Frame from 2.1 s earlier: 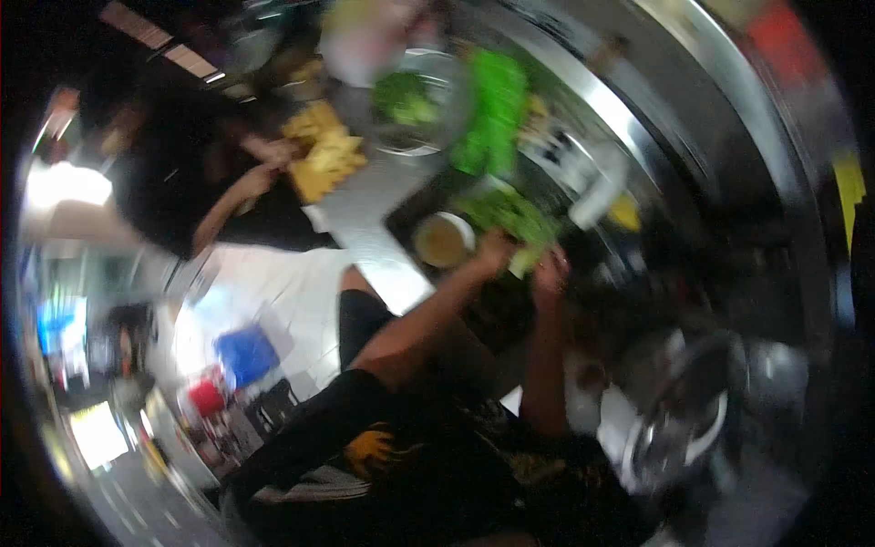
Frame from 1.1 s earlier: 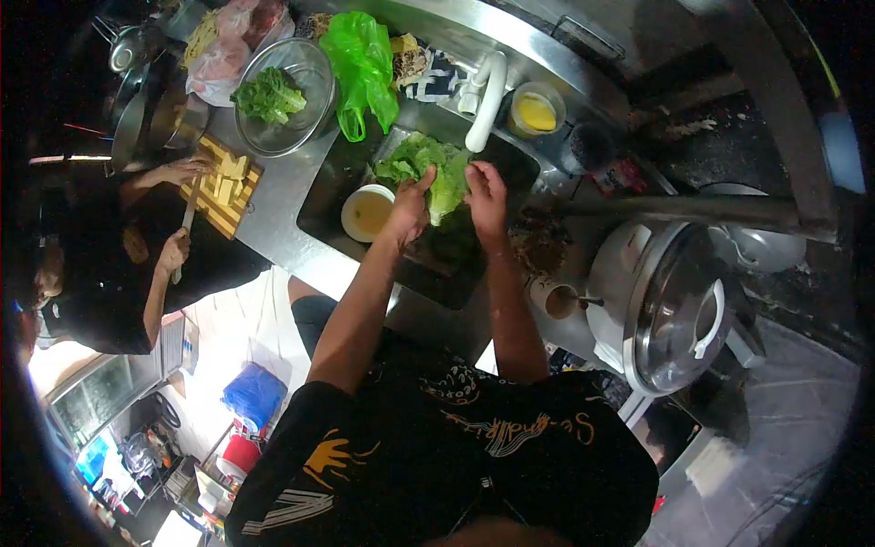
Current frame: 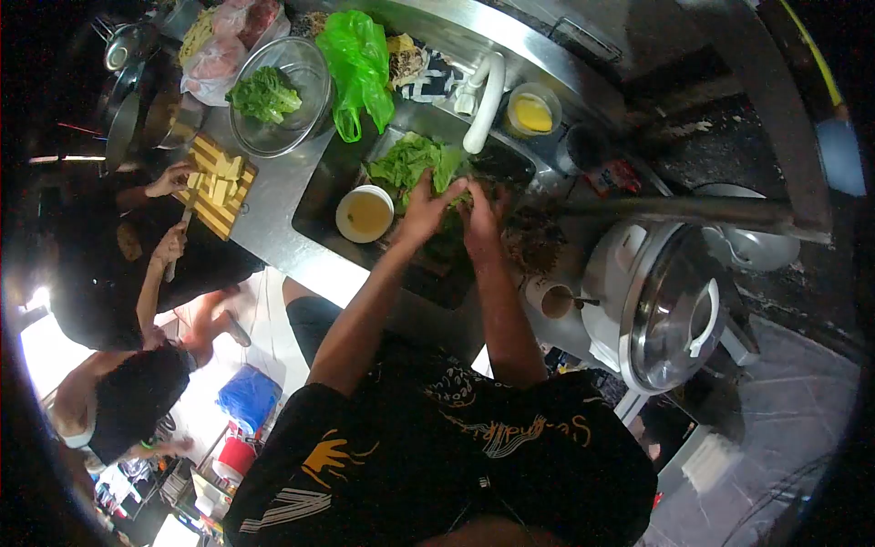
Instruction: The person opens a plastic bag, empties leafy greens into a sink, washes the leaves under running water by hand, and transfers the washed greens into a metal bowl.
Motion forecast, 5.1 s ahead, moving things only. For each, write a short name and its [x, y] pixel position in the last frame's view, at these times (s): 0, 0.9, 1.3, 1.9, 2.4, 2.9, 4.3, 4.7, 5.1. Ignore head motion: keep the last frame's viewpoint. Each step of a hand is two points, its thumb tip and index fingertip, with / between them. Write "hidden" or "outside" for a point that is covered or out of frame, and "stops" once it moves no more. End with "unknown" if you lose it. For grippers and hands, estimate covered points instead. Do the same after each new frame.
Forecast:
small romaine lettuce head: [448, 175] [440, 149] [402, 142] [362, 191] [345, 234] [343, 234] [444, 187] [416, 185] [364, 193]
green lettuce leaf: hidden hidden [450, 166] [443, 186] [405, 202] [263, 95] [281, 90] stops
left hand: [461, 183]/[434, 168] [447, 165]/[434, 144] [417, 149]/[406, 136] [383, 180]/[387, 177] [358, 229]/[357, 221] [353, 238]/[351, 229] [441, 182]/[432, 179] [412, 180]/[402, 175] [350, 190]/[354, 186]
right hand: [472, 181]/[484, 174] [454, 177]/[443, 179] [448, 183]/[453, 173] [442, 180]/[449, 200] [394, 194]/[402, 207] [279, 90]/[289, 85] [451, 180]/[451, 167] [450, 179]/[450, 176] [439, 190]/[442, 184]

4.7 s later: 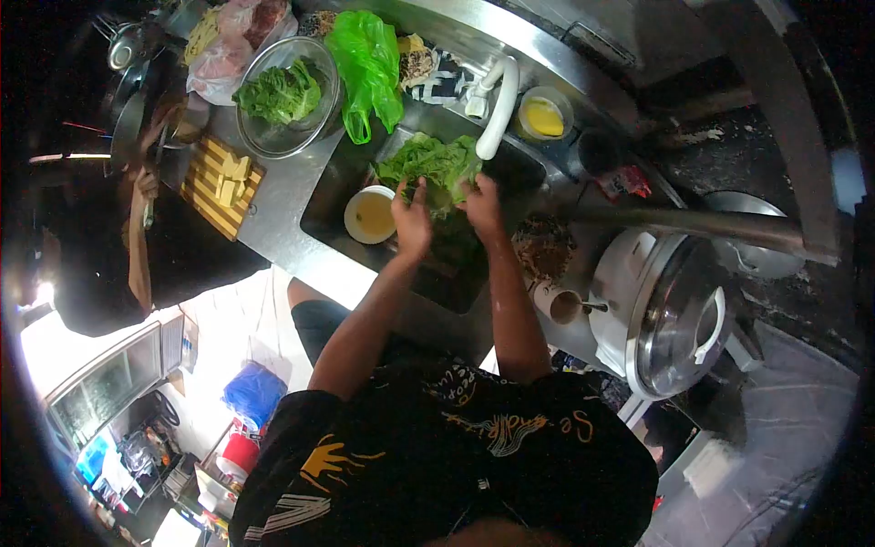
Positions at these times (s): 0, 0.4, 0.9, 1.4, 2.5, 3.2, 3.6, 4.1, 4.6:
small romaine lettuce head: [427, 189] [375, 197] [341, 218] [382, 188] [528, 198] [466, 177] [454, 189] [450, 200] [473, 181]
green lettuce leaf: [462, 167] [462, 179] [338, 118] [292, 89] [292, 89] hidden hidden hidden hidden
green lettuce leaf: hidden hidden hidden hidden [448, 193] [280, 97] [289, 95] stops
left hand: [423, 184]/[412, 179] [360, 194]/[364, 190] [355, 223]/[341, 210] [362, 184]/[381, 190] [431, 173]/[433, 178] [301, 116]/[305, 113] [443, 191]/[446, 191] [446, 189]/[446, 187] [422, 180]/[422, 179]
right hand: [460, 183]/[461, 180] [450, 194]/[453, 187] [324, 115]/[332, 110] [399, 209]/[397, 204] [495, 200]/[502, 198] [457, 195]/[459, 185] [466, 190]/[463, 188] [459, 194]/[463, 192] [459, 191]/[469, 178]

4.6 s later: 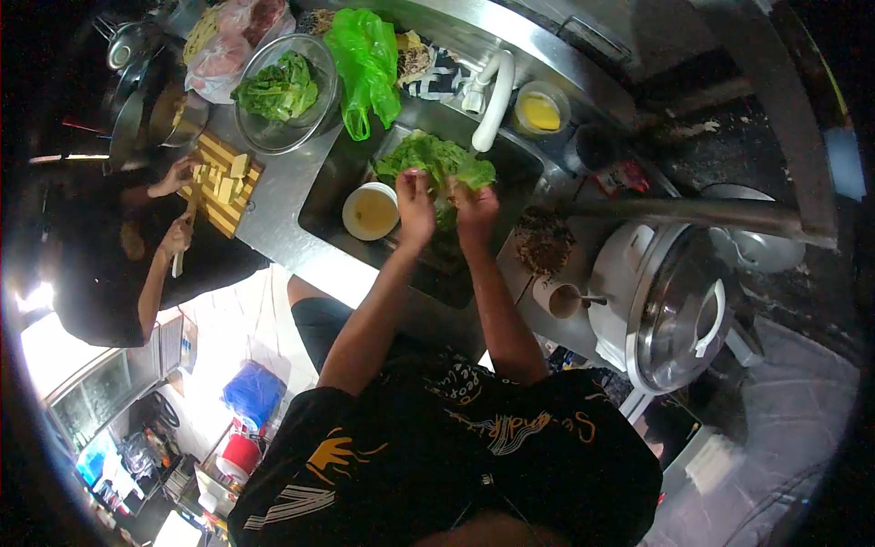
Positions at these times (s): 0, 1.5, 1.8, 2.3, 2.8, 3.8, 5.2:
small romaine lettuce head: [470, 174] [399, 169] [449, 164] [496, 188] [484, 191] [456, 185] [343, 218]
green lettuce leaf: [435, 194] [298, 119] [298, 119] [298, 119] hidden hidden hidden
green lettuce leaf: hidden hidden hidden [448, 180] [317, 118] [294, 118] [294, 118]
left hand: [419, 173]/[420, 173] [402, 175]/[400, 169] [446, 176]/[444, 173] [447, 164]/[450, 176] [334, 121]/[330, 130] [441, 189]/[441, 183] [357, 222]/[349, 220]
right hand: [457, 184]/[466, 171] [412, 197]/[415, 193] [455, 190]/[459, 187] [483, 192]/[480, 191] [476, 194]/[476, 188] [468, 177]/[467, 177] [392, 179]/[394, 166]

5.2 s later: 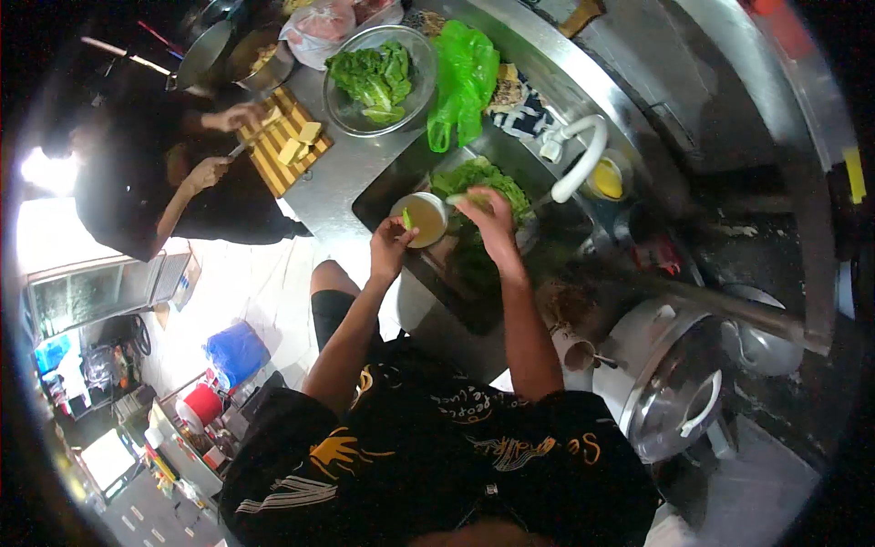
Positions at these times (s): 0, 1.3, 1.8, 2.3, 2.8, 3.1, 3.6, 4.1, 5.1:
small romaine lettuce head: [407, 220] [395, 224] [390, 220] [391, 219] [369, 201] [347, 241] [344, 224] stops
large romaine lettuce head: hidden hidden [498, 204] [492, 221] [486, 224] [494, 219] [512, 229] [535, 225] [552, 247]
left hand: [416, 228]/[408, 224] [392, 222]/[386, 215] [392, 220]/[385, 216] [395, 223]/[387, 216] [376, 207]/[371, 208] [351, 228]/[332, 224] [446, 234]/[442, 209] [511, 220]/[507, 212] [480, 197]/[483, 197]
right hand: [464, 199]/[469, 188] [483, 203]/[487, 189] [508, 213]/[513, 205] [511, 214]/[501, 212] [490, 220]/[482, 211] [503, 207]/[494, 199] [504, 241]/[509, 224] [524, 229]/[535, 214] [544, 238]/[550, 230]

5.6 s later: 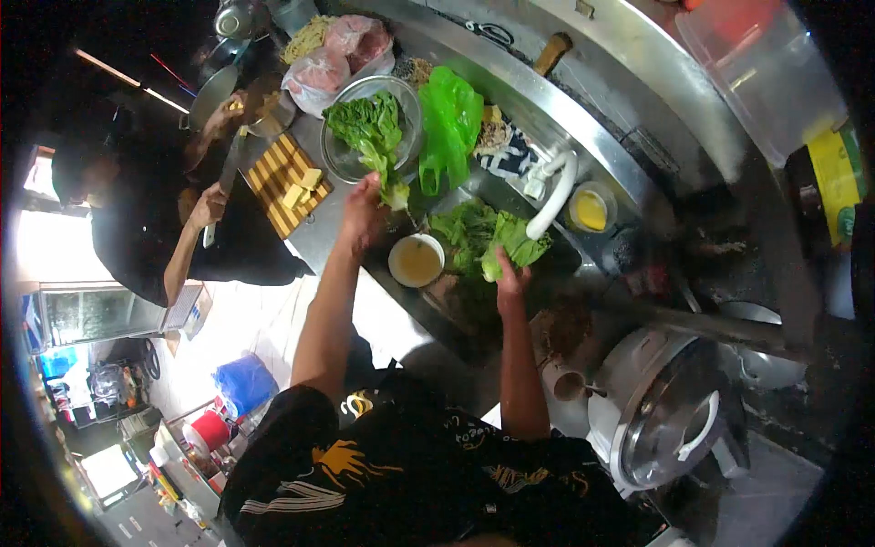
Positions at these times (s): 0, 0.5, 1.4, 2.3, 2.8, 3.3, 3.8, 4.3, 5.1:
large romaine lettuce head: [511, 246] [498, 252] [506, 256] [544, 263] [526, 267] [506, 251] [520, 248] [505, 234] [484, 230]
green lettuce leaf: [384, 167] [378, 135] [378, 135] [378, 135] [378, 135] hidden hidden hidden hidden
green lettuce leaf: hidden hidden hidden [488, 240] [466, 213] [371, 130] stops
left hand: [377, 175]/[388, 174] [443, 213]/[444, 209] [495, 251]/[492, 250] [496, 245]/[498, 244] [457, 234]/[463, 221] [369, 141]/[364, 134] [500, 256]/[500, 251] [504, 252]/[499, 241] [480, 222]/[490, 219]
right hand: [500, 253]/[512, 241] [501, 261]/[506, 247] [505, 256]/[517, 246] [527, 259]/[544, 255] [525, 261]/[537, 256] [524, 244]/[512, 236] [505, 261]/[528, 240] [511, 254]/[516, 247] [530, 250]/[543, 248]

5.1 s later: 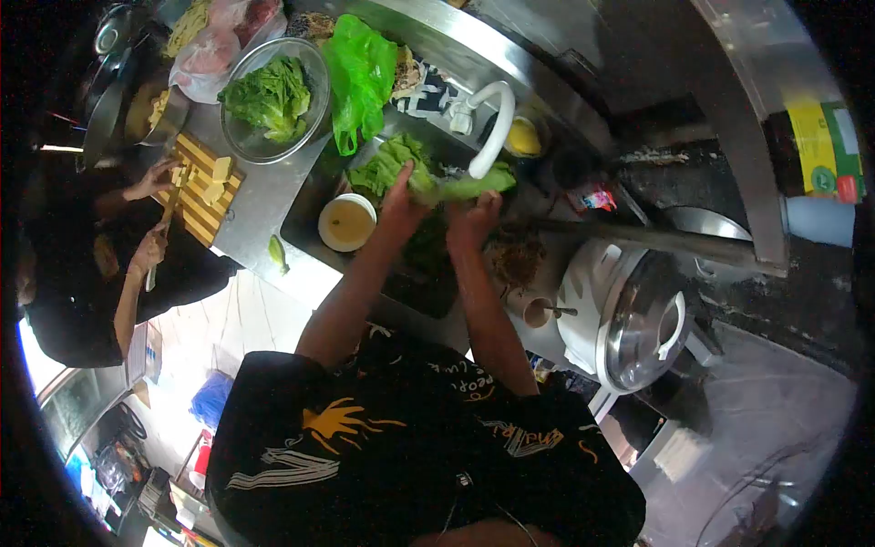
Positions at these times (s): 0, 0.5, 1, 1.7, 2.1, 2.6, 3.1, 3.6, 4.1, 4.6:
large romaine lettuce head: [418, 178] [363, 184] [354, 190] [437, 188] [425, 178] [365, 182] [376, 204] [452, 202] [466, 190] [399, 183]
green lettuce leaf: [480, 183] [417, 198] [283, 101] [283, 101] [283, 101] hidden hidden hidden hidden hidden
green lettuce leaf: hidden hidden hidden [474, 187] [462, 180] [449, 194] [289, 105] stops
left hand: [414, 171]/[422, 164] [360, 187]/[369, 181] [344, 192]/[365, 191] [429, 197]/[433, 183] [427, 203]/[422, 182] [354, 182]/[371, 174] [371, 199]/[379, 199] [450, 198]/[449, 199] [446, 189]/[447, 187] [391, 183]/[398, 172]
right hand: [474, 190]/[486, 184] [413, 189]/[410, 180] [359, 125]/[353, 129] [462, 193]/[472, 186] [445, 195]/[450, 194] [424, 210]/[427, 197] [323, 135]/[331, 132] [459, 216]/[487, 198] [473, 202]/[476, 193] [489, 202]/[467, 193]

